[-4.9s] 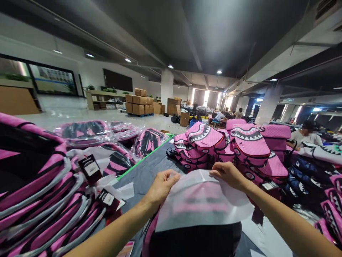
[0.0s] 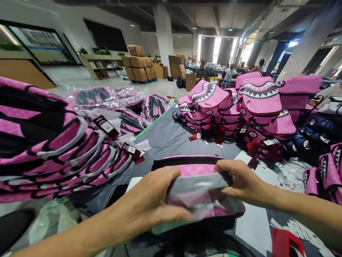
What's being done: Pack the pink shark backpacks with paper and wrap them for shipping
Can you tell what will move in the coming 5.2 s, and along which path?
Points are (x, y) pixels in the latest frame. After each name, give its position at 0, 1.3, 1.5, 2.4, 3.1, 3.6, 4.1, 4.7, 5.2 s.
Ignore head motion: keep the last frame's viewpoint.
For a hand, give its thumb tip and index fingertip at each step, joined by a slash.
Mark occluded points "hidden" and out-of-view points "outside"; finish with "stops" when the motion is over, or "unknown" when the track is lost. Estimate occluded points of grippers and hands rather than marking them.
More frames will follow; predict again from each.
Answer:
pink shark backpack: (195, 200) (197, 217) (193, 233) (198, 212) (201, 206) (199, 204) (204, 204) (194, 201) (194, 201)
white wrapping paper sheet: (199, 196) (202, 200) (199, 228) (205, 212) (208, 222) (202, 219) (205, 222) (196, 220) (192, 235)
left hand: (189, 202)/(179, 188) (167, 215)/(180, 207) outside/(175, 234) (171, 222)/(184, 211) (166, 224)/(179, 217) (175, 218)/(174, 219) (183, 213)/(174, 213) (178, 209)/(181, 218) unknown
right hand: (211, 192)/(221, 183) (240, 212)/(233, 200) (247, 235)/(236, 221) (238, 203)/(228, 200) (237, 223)/(228, 191) (227, 209)/(231, 207) (211, 207)/(214, 200) (216, 205)/(217, 207) outside/(237, 245)

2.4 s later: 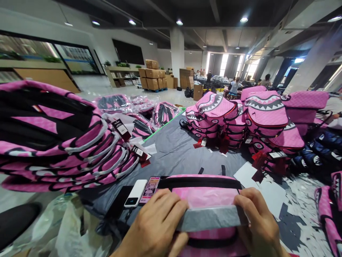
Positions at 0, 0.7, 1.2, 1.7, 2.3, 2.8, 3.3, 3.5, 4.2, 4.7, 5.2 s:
pink shark backpack: (203, 213) (206, 208) (204, 206) (209, 207) (200, 201) (199, 204) (198, 201) (200, 195) (217, 187) (218, 199) (218, 195)
white wrapping paper sheet: (209, 214) (212, 223) (207, 219) (209, 224) (201, 218) (196, 235) (194, 228) (201, 208) (213, 171) (217, 175) (217, 172)
left hand: (178, 219)/(191, 210) (173, 220)/(185, 216) (181, 217)/(181, 217) (190, 213)/(180, 213) (187, 204)/(188, 216) unknown
right hand: (241, 210)/(231, 204) (240, 227)/(232, 196) (231, 211)/(234, 211) (216, 208)/(218, 205) (220, 205)/(221, 210) outside/(240, 249) (226, 231)/(227, 236) (233, 218)/(231, 221) (242, 165)/(245, 170) (220, 182)/(220, 165) (232, 177)/(233, 167)

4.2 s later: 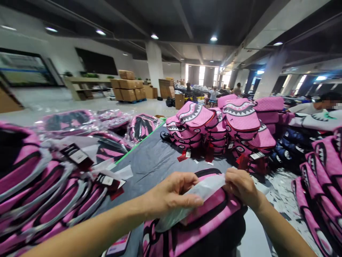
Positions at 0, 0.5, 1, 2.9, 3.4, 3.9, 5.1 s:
pink shark backpack: (198, 220) (197, 233) (204, 224) hidden hidden (194, 204) (192, 218)
white wrapping paper sheet: (192, 198) (199, 201) (197, 198) hidden hidden (203, 174) (207, 181)
piece of clear tape: hidden hidden hidden hidden outside (254, 202) (219, 169)
left hand: (209, 203)/(200, 197) (204, 209)/(205, 194) (162, 235)/(175, 212) unknown
right hand: (224, 183)/(227, 188) (201, 212)/(201, 186) (214, 202)/(216, 185) outside outside (256, 204)/(250, 210) (213, 164)/(221, 175)

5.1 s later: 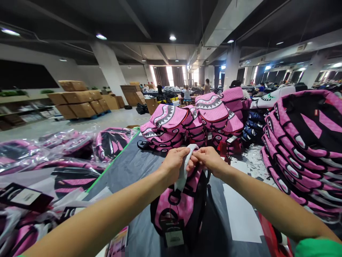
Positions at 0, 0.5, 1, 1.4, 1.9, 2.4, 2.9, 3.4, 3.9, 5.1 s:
pink shark backpack: (181, 202) (176, 197) (165, 186) stops
white wrapping paper sheet: (185, 166) (177, 162) (157, 161) (155, 159) stops
white wrapping paper sheet: (242, 213) (242, 213) (242, 213) (240, 206) (238, 218) (208, 227) (197, 248) outside (141, 247) (152, 236)
piece of clear tape: (193, 153) (182, 151) hidden hidden hidden hidden hidden hidden hidden hidden
left hand: (193, 148)/(196, 156) (182, 145)/(185, 147) (162, 150)/(166, 150) (167, 199)/(158, 179) (236, 225)/(234, 228) (185, 236)/(186, 225) (147, 210)/(144, 220) (153, 217)/(154, 216) (149, 186)/(140, 184) (148, 191)/(146, 196)
right hand: (188, 151)/(196, 158) (180, 149)/(183, 153) (233, 214)/(235, 213) (238, 223)/(240, 228) (238, 216)/(234, 216) (219, 211)/(215, 211) (195, 221)/(200, 225) (170, 184)/(171, 184) (162, 182)/(172, 182) (161, 177)/(170, 180)

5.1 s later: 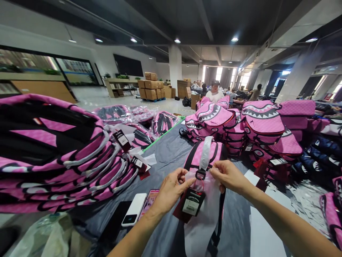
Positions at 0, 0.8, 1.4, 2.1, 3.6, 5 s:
white wrapping paper sheet: (203, 218) (206, 207) (206, 208) (197, 203) (196, 192) hidden
left hand: (195, 176)/(189, 178) (193, 173)/(194, 177) (191, 163)/(192, 169) (193, 171)/(193, 176) (191, 167)/(188, 169) unknown
right hand: (209, 170)/(216, 176) (205, 169)/(214, 177) (204, 166)/(213, 173) (201, 172)/(191, 166) (201, 166)/(202, 169) outside

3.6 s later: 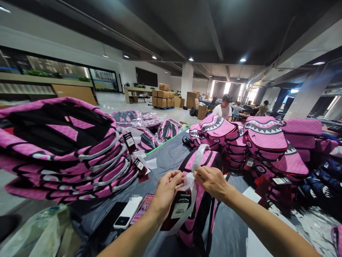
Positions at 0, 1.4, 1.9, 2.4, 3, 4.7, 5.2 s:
pink shark backpack: (198, 193) (198, 193) (198, 193) (198, 193) (198, 193) (198, 193) (204, 186)
white wrapping paper sheet: (199, 155) (199, 155) (199, 155) (199, 155) (199, 155) (199, 155) (188, 158)
white wrapping paper sheet: (188, 198) hidden hidden (190, 202) (193, 203) (193, 216) (206, 227)
piece of clear tape: hidden outside outside (246, 248) (196, 179) hidden hidden
right hand: (195, 173)/(196, 176) outside outside (247, 247)/outside (198, 179)/(200, 184) (209, 235)/(205, 240) (219, 236)/(217, 229)

